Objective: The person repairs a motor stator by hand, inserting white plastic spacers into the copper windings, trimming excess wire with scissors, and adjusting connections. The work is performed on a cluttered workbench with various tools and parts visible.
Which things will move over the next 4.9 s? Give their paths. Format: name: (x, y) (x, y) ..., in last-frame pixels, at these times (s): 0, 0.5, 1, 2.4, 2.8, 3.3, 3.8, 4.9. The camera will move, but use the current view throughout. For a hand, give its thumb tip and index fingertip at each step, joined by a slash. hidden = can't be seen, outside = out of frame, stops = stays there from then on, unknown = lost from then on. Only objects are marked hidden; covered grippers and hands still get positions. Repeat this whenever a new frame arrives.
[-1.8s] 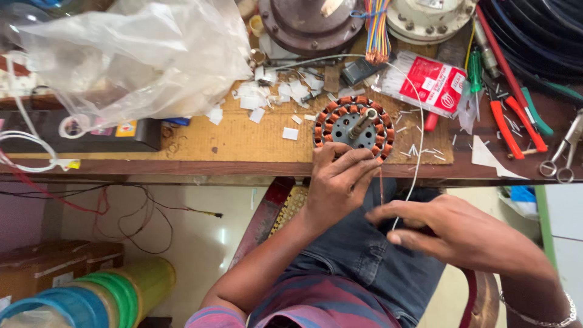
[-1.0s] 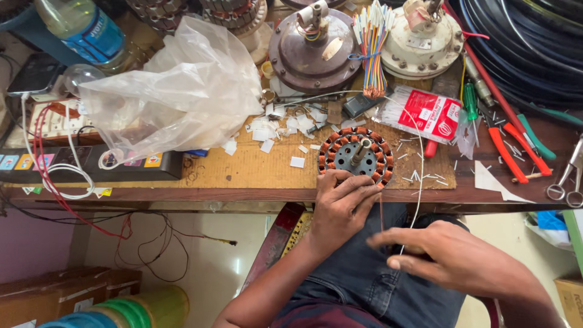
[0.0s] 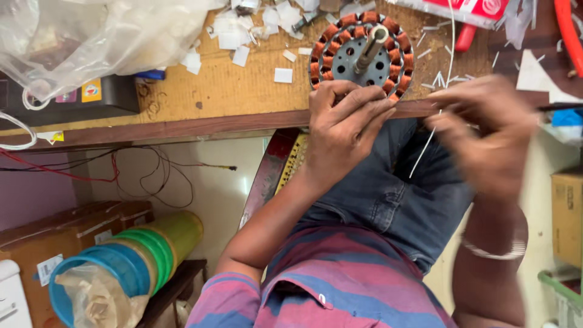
green-handled screwdriver: hidden hidden hidden hidden (507, 110) (476, 96) (474, 96) (493, 47)
left hand: (392, 108)/(394, 95) (387, 112)/(391, 98) (384, 110)/(382, 100) (349, 121)/(344, 86) (377, 114)/(388, 73) (382, 118)/(398, 70) (381, 114)/(400, 72) (383, 109)/(403, 55)
right hand: (434, 116)/(444, 99) (404, 102)/(408, 104) (555, 109)/(538, 119) outside (504, 103)/(522, 94) (473, 74)/(492, 68) (470, 63)/(492, 59) (479, 31)/(479, 27)

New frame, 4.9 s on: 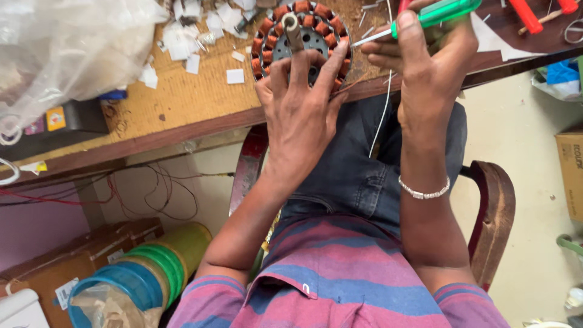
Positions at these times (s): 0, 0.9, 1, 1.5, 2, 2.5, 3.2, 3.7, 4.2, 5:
copper-wound motor stator: (301, 48) (301, 52) (302, 54) (300, 52) (298, 54) (298, 55) (300, 57) (295, 60) (304, 81) (304, 81)
green-handled screwdriver: (417, 22) (403, 0) outside outside outside outside outside outside outside outside
long white insulation sleeve: (388, 91) (388, 91) (388, 91) (388, 91) (388, 91) (388, 91) (388, 91) (388, 91) (388, 91) (368, 89)
left hand: (343, 99)/(344, 45) (342, 103)/(343, 50) (344, 104)/(345, 50) (341, 105)/(344, 51) (339, 105)/(342, 51) (339, 107)/(341, 54) (337, 109)/(342, 57) (333, 118)/(319, 71) (201, 137)/(202, 135) (347, 186)/(356, 183)
right hand: (408, 8)/(412, 4) outside outside outside outside outside outside outside (509, 96)/(527, 84) (370, 142)/(357, 139)

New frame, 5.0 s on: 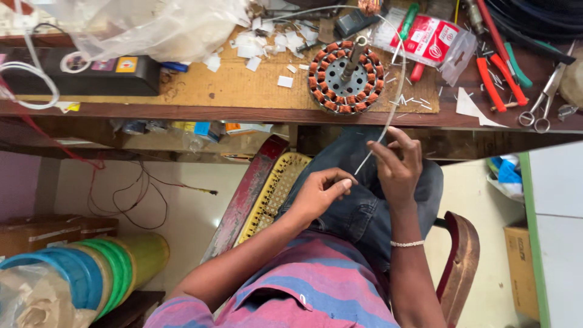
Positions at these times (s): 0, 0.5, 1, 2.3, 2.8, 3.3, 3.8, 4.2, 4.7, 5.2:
long white insulation sleeve: (401, 87) (430, 130) (469, 180) (384, 249) (403, 176) (424, 172) (411, 147) (412, 140) (410, 158) (399, 163)
steel scissors: (547, 95) (547, 95) (547, 95) (547, 95) (547, 95) (513, 106) (516, 120) (510, 131) (368, 223) (363, 218)
left hand: (351, 183)/(357, 184) (414, 124)/(448, 127) (428, 223)/(444, 234) (391, 187)/(399, 166) (379, 183)/(387, 175) (352, 188)/(354, 187) (345, 186)/(352, 189) (352, 184)/(358, 190) (359, 182)/(363, 184) (354, 187)/(358, 190)
right hand: (379, 145)/(373, 137) (461, 176)/(456, 174) outside (393, 199)/(385, 193) (388, 191)/(392, 186) (507, 108)/(522, 105) (515, 137)/(538, 118) (500, 143)/(523, 125) (366, 259)/(360, 232) (363, 247)/(356, 224)

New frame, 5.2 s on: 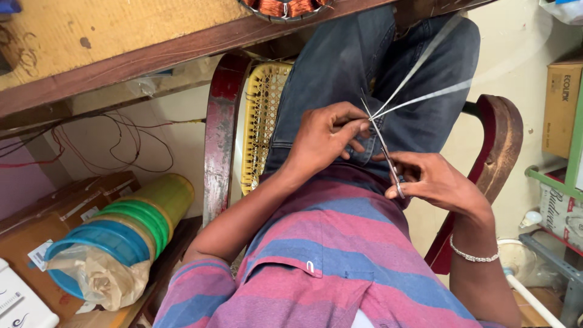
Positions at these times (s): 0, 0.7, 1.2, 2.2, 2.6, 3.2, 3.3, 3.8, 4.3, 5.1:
long white insulation sleeve: (428, 95) (435, 119) (383, 170) (392, 117) (392, 105) (382, 157) (388, 159) (396, 159) (386, 167) (383, 143)
steel scissors: (383, 148) (392, 157) (388, 172) (483, 88) (480, 81) (458, 75) (469, 73) (483, 63) (480, 53) (467, 82)
left hand: (364, 122)/(369, 122) (376, 150)/(386, 115) (374, 169)/(386, 161) (386, 112)/(400, 104) (381, 98)/(394, 90) (373, 97)/(382, 91) (377, 98)/(384, 84) (391, 98)/(395, 72) (395, 93)/(405, 79) (385, 82)/(388, 56)
right hand: (386, 195)/(374, 160) (403, 224)/(383, 190) (425, 252)/(382, 205) (404, 119)/(423, 93) (396, 107)/(420, 93) (383, 107)/(400, 94) (388, 108)/(405, 94) (399, 106)/(415, 82) (399, 104)/(417, 72) (386, 94)/(406, 82)

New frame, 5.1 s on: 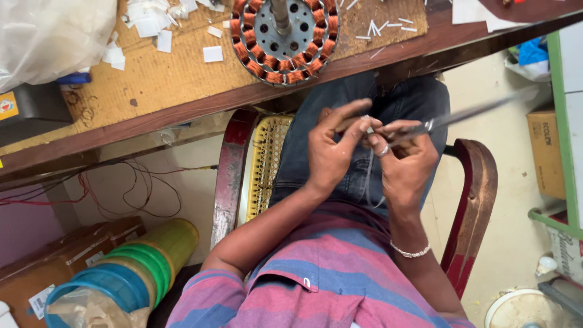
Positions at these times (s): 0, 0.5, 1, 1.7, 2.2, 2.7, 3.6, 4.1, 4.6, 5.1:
copper-wound motor stator: (285, 35) (285, 35) (285, 35) (285, 35) (285, 35) (285, 35) (271, 42) (280, 41) (283, 18) (283, 18)
long white insulation sleeve: (370, 169) (405, 114) (460, 28) outside outside outside outside stops
steel scissors: (433, 125) (422, 156) (452, 182) (435, 46) (443, 1) (465, 7) outside stops
bunch of short white sleeve pieces: hidden hidden hidden hidden hidden outside (262, 104) (276, 140) (341, 106) outside
left hand: (371, 123)/(373, 104) (370, 150)/(369, 144) (357, 89)/(361, 95) (410, 23)/(408, 27) outside outside (260, 113)/(245, 70) (274, 145)/(277, 144) (337, 113)/(340, 106) outside
right hand: (373, 133)/(388, 125) (389, 150)/(398, 138) (443, 202)/(434, 173) (420, 154)/(398, 101) (434, 114)/(408, 66) (459, 30)/outside (345, 24)/(335, 20) (345, 50)/(346, 26) (416, 14)/(398, 14) (420, 2)/(410, 9)

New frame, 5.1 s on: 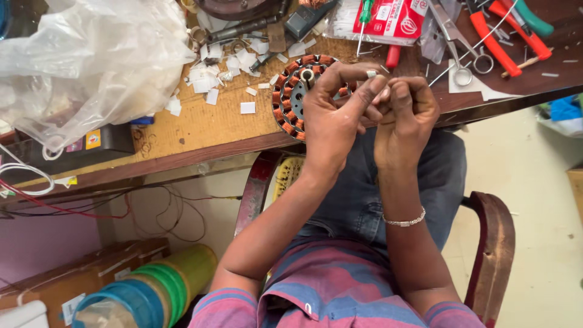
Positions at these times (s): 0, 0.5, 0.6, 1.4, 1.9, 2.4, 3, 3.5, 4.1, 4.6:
copper-wound motor stator: (301, 95) (301, 95) (301, 95) (301, 95) (301, 95) (301, 95) (301, 95) (301, 95) (301, 95) (313, 109)
bunch of short white sleeve pieces: (372, 75) (367, 82) (367, 82) (361, 83) (346, 87) (338, 89) (344, 91) (365, 102) (350, 100) hidden
left hand: (376, 80)/(373, 78) (367, 77)/(364, 82) (366, 77)/(364, 83) (361, 79)/(359, 84) (354, 91)/(348, 87) (344, 95)/(340, 91) (346, 103)/(338, 88) (355, 108)/(357, 92) (340, 107)/(344, 92) (288, 129)/(286, 122)
right hand: (402, 84)/(396, 88) (389, 111)/(392, 115) (389, 112)/(392, 115) (381, 99)/(381, 99) (365, 101)/(371, 98) (353, 107)/(361, 105) (357, 110)/(359, 111) (354, 108)/(368, 93) (353, 106)/(356, 102) (355, 98)/(351, 86)

